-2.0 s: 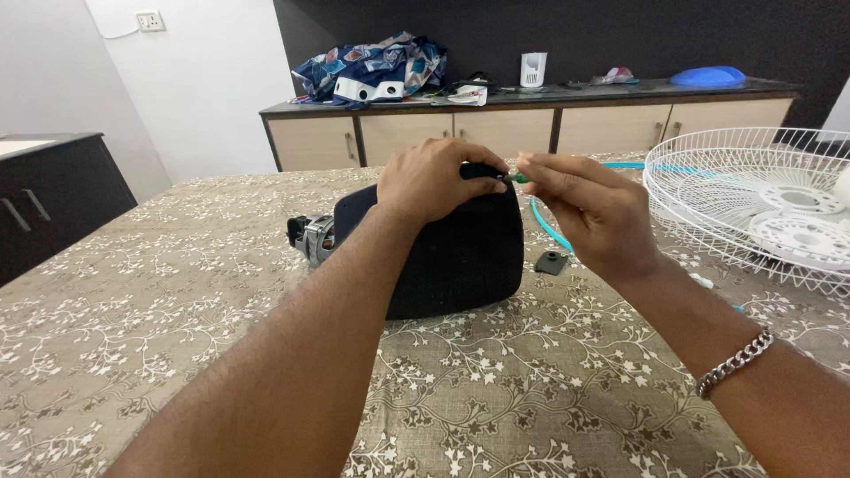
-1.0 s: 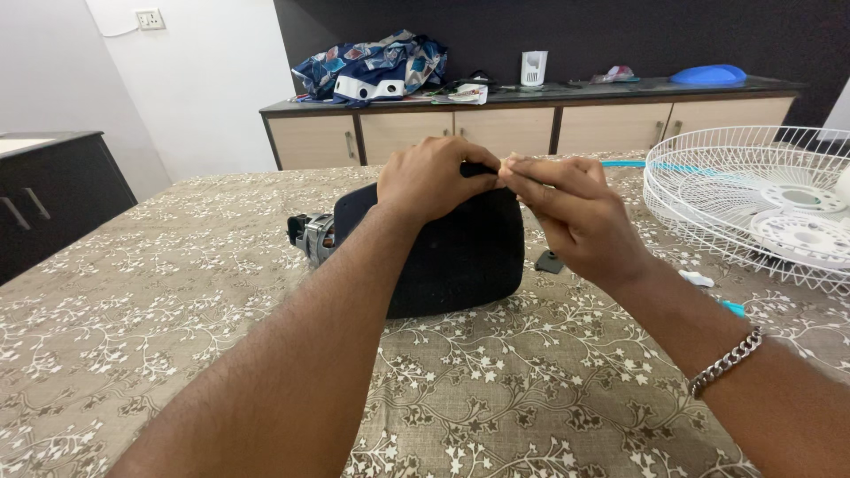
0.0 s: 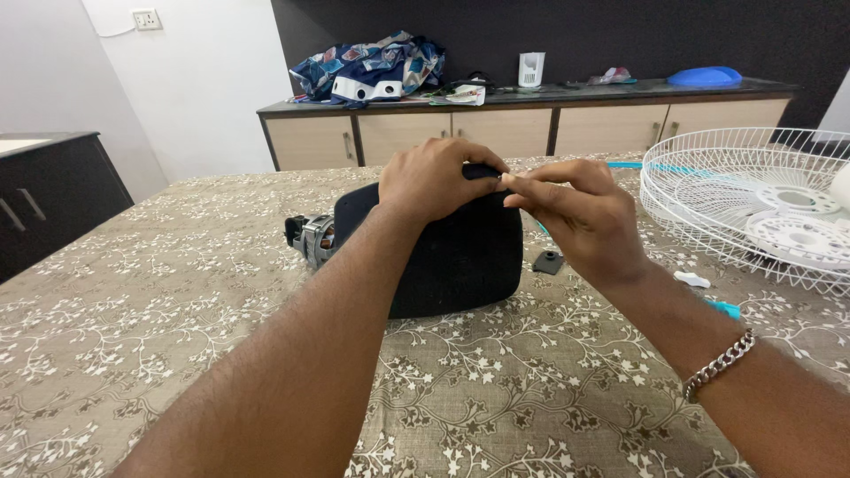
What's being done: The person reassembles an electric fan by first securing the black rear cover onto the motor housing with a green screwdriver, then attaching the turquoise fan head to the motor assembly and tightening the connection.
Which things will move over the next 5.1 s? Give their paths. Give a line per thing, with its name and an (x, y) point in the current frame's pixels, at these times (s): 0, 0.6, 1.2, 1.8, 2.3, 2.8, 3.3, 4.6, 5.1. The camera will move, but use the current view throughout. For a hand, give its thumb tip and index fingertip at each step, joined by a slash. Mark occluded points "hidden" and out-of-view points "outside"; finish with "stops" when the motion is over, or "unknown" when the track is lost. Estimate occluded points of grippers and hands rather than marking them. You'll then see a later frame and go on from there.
right hand: (515, 209)/(509, 188) (524, 197)/(533, 179) (537, 205)/(523, 183) (537, 202)/(526, 176) (529, 197)/(535, 178) (540, 200)/(517, 189) (540, 185)/(527, 155) (534, 200)/(522, 187) (526, 191)/(531, 209)

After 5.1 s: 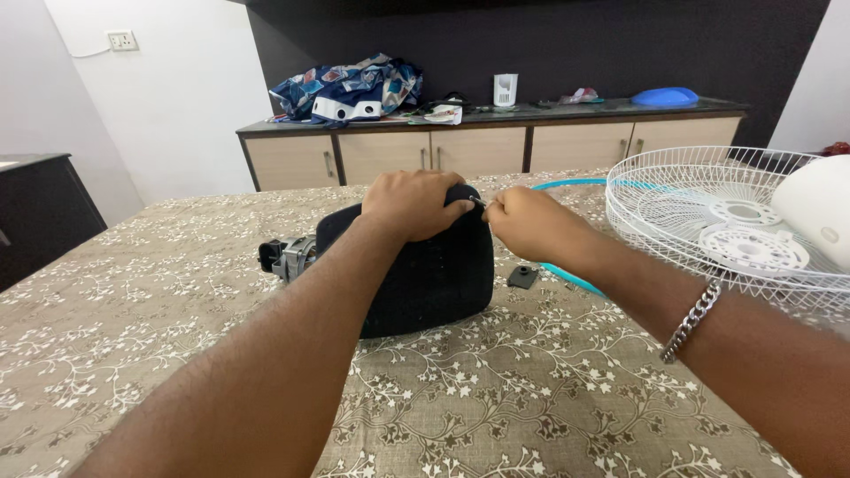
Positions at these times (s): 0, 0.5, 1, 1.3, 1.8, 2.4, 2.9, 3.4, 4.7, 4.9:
green screwdriver: (483, 206) (483, 204) (477, 200) (481, 203) hidden hidden hidden (516, 224) (526, 189) (519, 212)
left hand: (470, 209)/(455, 190) (469, 210)/(452, 187) (467, 210)/(454, 187) (469, 212)/(452, 192) (471, 209)/(450, 193) (469, 212)/(446, 194) (469, 212)/(464, 182) (473, 210)/(474, 185) (476, 216)/(471, 187) (476, 216)/(468, 191)
right hand: (494, 210)/(500, 227) (492, 209)/(495, 206) (494, 205)/(506, 218) (494, 208)/(492, 225) (493, 212)/(507, 218) (489, 206)/(499, 226) (475, 211)/(484, 232) (493, 208)/(512, 213) (498, 186)/(502, 189) (485, 207)/(492, 206)

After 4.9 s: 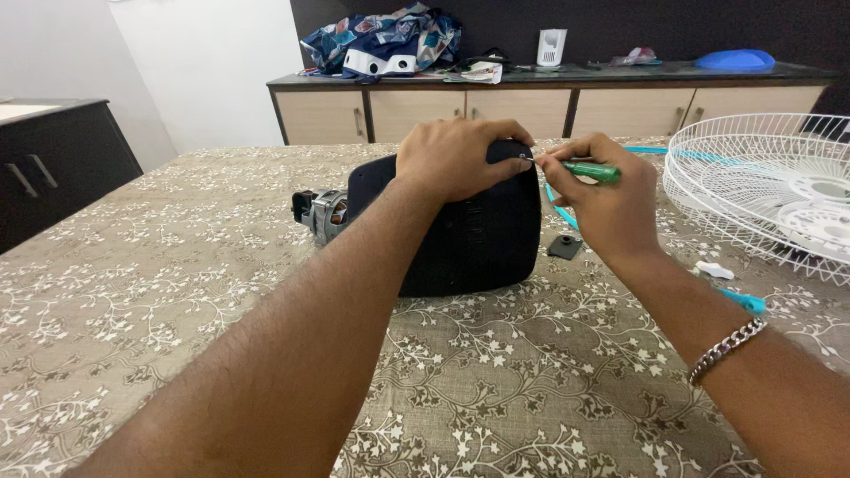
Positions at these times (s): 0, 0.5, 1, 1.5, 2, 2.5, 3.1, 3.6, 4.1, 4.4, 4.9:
green screwdriver: (582, 169) (580, 169) (580, 146) (560, 151) (568, 157) (547, 157) (536, 156) (560, 167) (590, 153) (628, 152) (603, 262)
left hand: (530, 172)/(522, 144) (534, 167)/(531, 143) (531, 166)/(518, 153) (529, 167)/(518, 152) (525, 167)/(515, 154) (527, 169)/(519, 152) (525, 168)/(518, 136) (527, 167)/(520, 137) (529, 169)/(522, 141) (530, 179)/(527, 139) (530, 200)/(528, 141)
right hand: (543, 162)/(550, 161) (541, 154)/(555, 163) (547, 144)/(586, 112) (574, 162)/(560, 131) (565, 170)/(569, 152) (556, 169)/(549, 147) (553, 179)/(542, 157) (554, 192)/(561, 181) (563, 162)/(569, 148) (602, 162)/(607, 177) (597, 281)/(603, 272)

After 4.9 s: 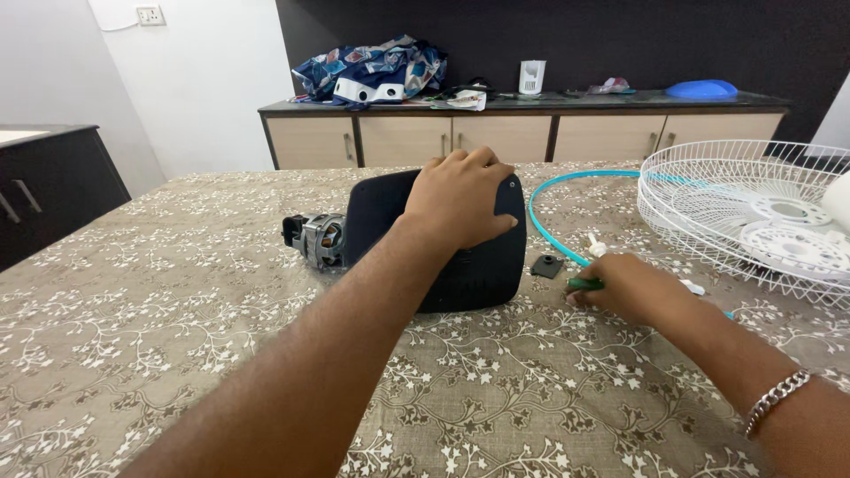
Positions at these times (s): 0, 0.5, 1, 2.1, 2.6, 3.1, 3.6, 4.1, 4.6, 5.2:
green screwdriver: (583, 284) (591, 271) (523, 224) (403, 198) (416, 198) (469, 173) (437, 198) (435, 206) stops
left hand: (510, 226)/(507, 171) (323, 208)/(325, 190) (348, 218)/(347, 191) (374, 236)/(367, 204) (375, 232)/(346, 197) (391, 213)/(380, 198) (390, 213)/(388, 187) (386, 213)/(388, 198) (389, 211)/(390, 196) (393, 218)/(384, 192)
right hand: (577, 303)/(584, 293) (575, 290)/(573, 286) (500, 238)/(491, 236) (382, 202)/(380, 207) (389, 196)/(393, 219) (450, 178)/(450, 177) (421, 212)/(430, 190) (421, 217)/(428, 197) stops

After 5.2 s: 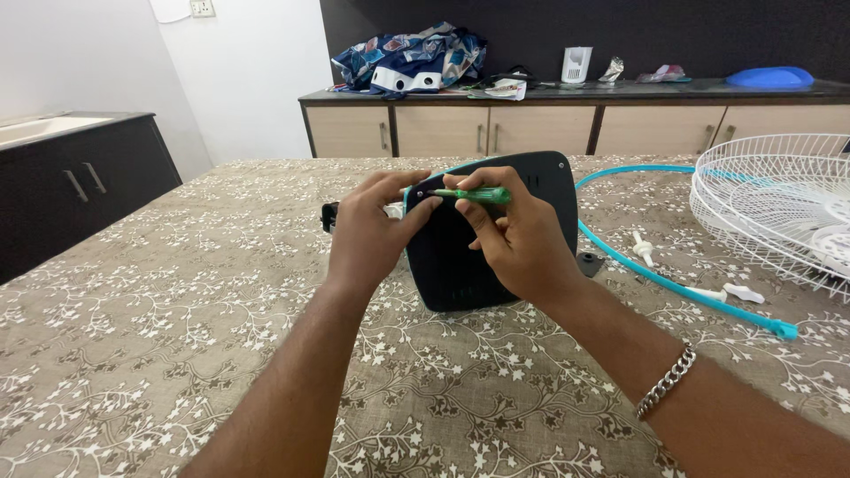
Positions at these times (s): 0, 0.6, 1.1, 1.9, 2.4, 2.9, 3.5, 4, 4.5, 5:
green screwdriver: (475, 194) (476, 194) (470, 199) (449, 211) (455, 213) (454, 199) (437, 186) (449, 188) (445, 191) (452, 198)
left hand: (433, 205)/(424, 178) (429, 199)/(414, 185) (427, 201)/(416, 176) (420, 200)/(419, 189) (421, 198)/(416, 184) (423, 202)/(416, 191) (432, 216)/(411, 174) (443, 214)/(420, 168) (421, 199)/(413, 182) (416, 194)/(414, 185)
right hand: (462, 205)/(467, 186) (463, 206)/(468, 187) (461, 210)/(450, 187) (440, 224)/(435, 209) (436, 218)/(442, 204) (438, 209)/(451, 189) (439, 198)/(462, 186) (452, 202)/(479, 169) (424, 189)/(451, 174) (437, 219)/(438, 190)

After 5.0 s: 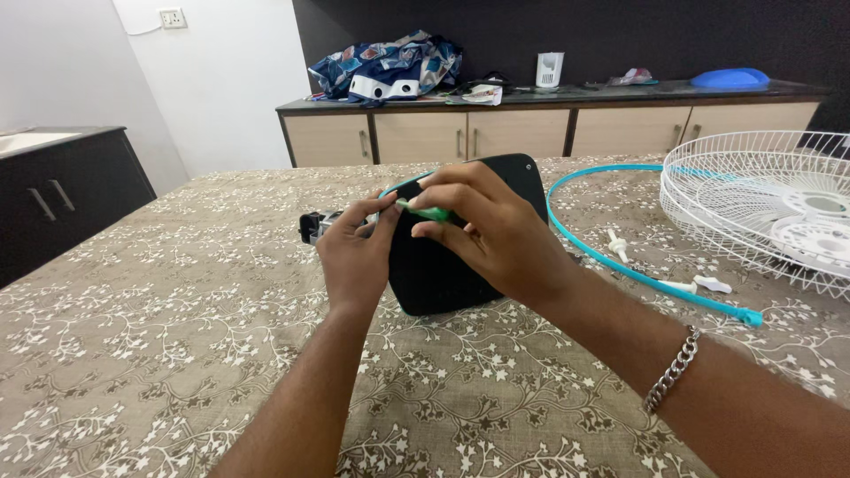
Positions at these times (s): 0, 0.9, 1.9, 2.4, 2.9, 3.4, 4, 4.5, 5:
green screwdriver: (428, 211) (444, 212) hidden hidden hidden (410, 202) (399, 225) (418, 206) (404, 214)
left hand: (395, 207)/(393, 197) (395, 210)/(388, 193) (397, 215)/(383, 199) (393, 217)/(388, 191) (396, 215)/(389, 201) (402, 215)/(391, 202) (391, 224)/(387, 197) (400, 215)/(390, 197) (399, 217)/(389, 198)
right hand: (413, 232)/(413, 204) (403, 229)/(386, 206) (407, 219)/(393, 197) (415, 237)/(393, 224) (407, 216)/(395, 192) (416, 208)/(407, 184) (390, 236)/(406, 216) (423, 224)/(411, 176) (422, 229)/(419, 217)

